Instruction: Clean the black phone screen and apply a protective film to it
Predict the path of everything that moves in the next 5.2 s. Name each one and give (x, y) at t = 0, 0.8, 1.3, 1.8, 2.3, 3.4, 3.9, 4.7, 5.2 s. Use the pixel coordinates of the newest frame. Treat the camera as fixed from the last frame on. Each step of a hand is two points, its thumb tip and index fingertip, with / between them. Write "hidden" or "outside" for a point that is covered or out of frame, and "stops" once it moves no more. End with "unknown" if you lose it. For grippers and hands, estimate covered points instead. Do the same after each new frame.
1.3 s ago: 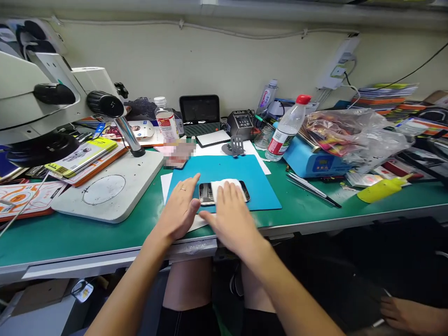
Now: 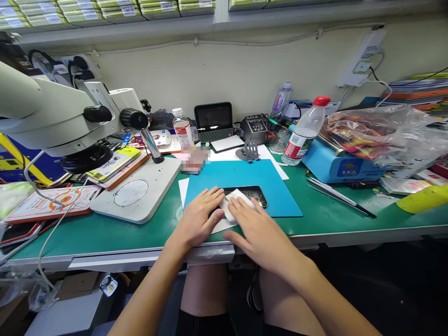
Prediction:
white cleaning wipe: (237, 203) (229, 195) (230, 194) (228, 195) (234, 191) (230, 198) (230, 197) (245, 194) (246, 193)
left hand: (225, 208)/(229, 194) (221, 206)/(226, 191) (219, 203)/(222, 187) (218, 203)/(219, 184) (217, 202)/(217, 181) (218, 203)/(220, 187) (218, 203)/(220, 188) stops
right hand: (223, 230)/(225, 200) (210, 224)/(219, 191) (213, 220)/(224, 190) (211, 218)/(223, 190) (217, 214)/(229, 187) (214, 227)/(225, 197) (212, 225)/(222, 196) (231, 212)/(236, 191) (231, 210)/(237, 189)

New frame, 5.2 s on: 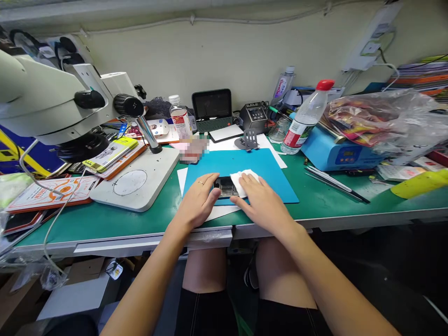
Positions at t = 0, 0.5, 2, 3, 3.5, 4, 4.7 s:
white cleaning wipe: (244, 181) (235, 182) (221, 183) (250, 179) (254, 179) (239, 177) (228, 178)
left hand: (219, 188)/(221, 174) (220, 190)/(223, 177) (212, 183)/(215, 175) (219, 190)/(219, 174) (223, 195)/(219, 174) (222, 198)/(221, 167) (220, 196)/(213, 163)
right hand: (230, 197)/(236, 177) (220, 206)/(229, 181) (208, 212)/(210, 187) (238, 199)/(244, 178) (241, 198)/(250, 178) (224, 200)/(230, 175) (213, 210)/(219, 178)

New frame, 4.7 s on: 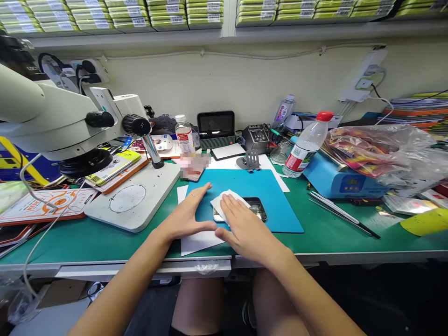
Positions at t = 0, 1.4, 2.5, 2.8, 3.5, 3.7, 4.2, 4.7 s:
black smartphone: (240, 210) (234, 209) (241, 199) (235, 198) (234, 199) (232, 198) stops
white cleaning wipe: (227, 203) (254, 211) (278, 202) stops
left hand: (219, 222)/(213, 184) (218, 219)/(219, 201) (230, 207)/(225, 178) (230, 215)/(225, 175) (229, 219)/(225, 174) stops
right hand: (211, 237)/(219, 200) (251, 227)/(251, 211) (236, 213)/(237, 184) (228, 214)/(227, 186) (228, 190)/(221, 184) (222, 190)/(220, 185) (220, 192)/(222, 187) (218, 192)/(224, 186)

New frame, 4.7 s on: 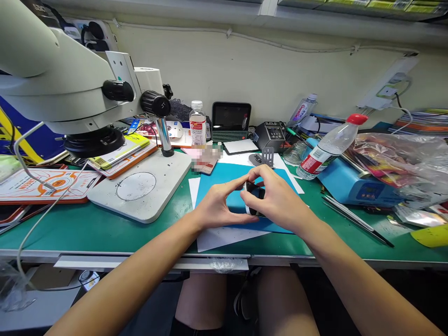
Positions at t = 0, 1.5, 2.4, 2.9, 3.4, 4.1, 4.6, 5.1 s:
black smartphone: (255, 199) (253, 197) (255, 198) (256, 206) (258, 210) stops
white cleaning wipe: (300, 205) (300, 205) (300, 205) (300, 205) (300, 205) (298, 201) (296, 211) (251, 216)
clear black-edged screen protector: hidden hidden (256, 189) (257, 177) (254, 176) (256, 184) stops
left hand: (258, 221)/(260, 174) (254, 212)/(256, 177) (250, 209)/(252, 175) (243, 222)/(249, 183) (243, 225)/(251, 192) (240, 223)/(250, 194) stops
right hand: (244, 190)/(251, 184) (243, 183)/(248, 179) (261, 215)/(256, 183) (268, 176)/(258, 180) (257, 165)/(254, 177) (298, 196)/(292, 199) (301, 216)/(294, 216) (250, 236)/(244, 217)

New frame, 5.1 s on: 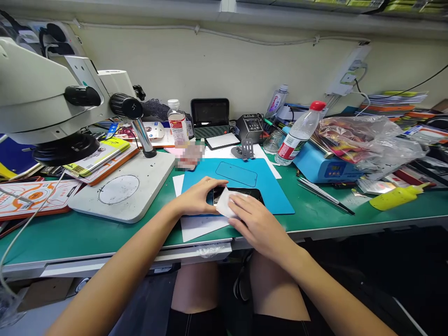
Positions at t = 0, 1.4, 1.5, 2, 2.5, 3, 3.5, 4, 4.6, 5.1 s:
white cleaning wipe: (230, 203) (238, 203) (245, 200) (234, 206) (235, 193) (250, 201) (231, 204) (221, 199) (216, 198) (234, 196)
left hand: (220, 211)/(231, 183) (207, 180)/(215, 183) (207, 179)/(215, 183) (208, 180)/(214, 184) (209, 178)/(214, 181) (207, 175)/(213, 179) stops
right hand: (229, 220)/(225, 204) (227, 228)/(231, 196) (232, 223)/(238, 193) (222, 239)/(223, 199) (210, 214)/(226, 185) (237, 227)/(240, 193) (215, 238)/(222, 197) (196, 226)/(213, 189) (190, 227)/(210, 188) (211, 219)/(228, 188)

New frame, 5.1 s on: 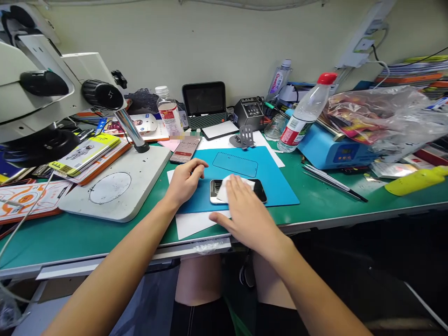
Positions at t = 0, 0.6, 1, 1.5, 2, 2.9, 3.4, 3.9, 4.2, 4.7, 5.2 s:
white cleaning wipe: (232, 189) (221, 192) (236, 190) (234, 192) (250, 198) (219, 190) (226, 196) (223, 191) (224, 202) (229, 203) (255, 200)
left hand: (203, 165)/(209, 169) (203, 166)/(208, 170) (202, 165)/(209, 168) (202, 165)/(208, 169) (203, 165)/(208, 170) (203, 165)/(207, 171) (203, 165)/(208, 172) (204, 165)/(209, 172) (204, 164)/(207, 172) (209, 170)/(210, 177) (211, 173)/(212, 181)
right hand: (207, 214)/(226, 180) (195, 222)/(216, 181) (216, 214)/(229, 180) (214, 218)/(227, 183) (236, 228)/(241, 189) (196, 215)/(216, 179) (213, 223)/(217, 187) (207, 218)/(214, 183) (208, 232)/(214, 192) (218, 239)/(223, 196) (240, 223)/(249, 189)

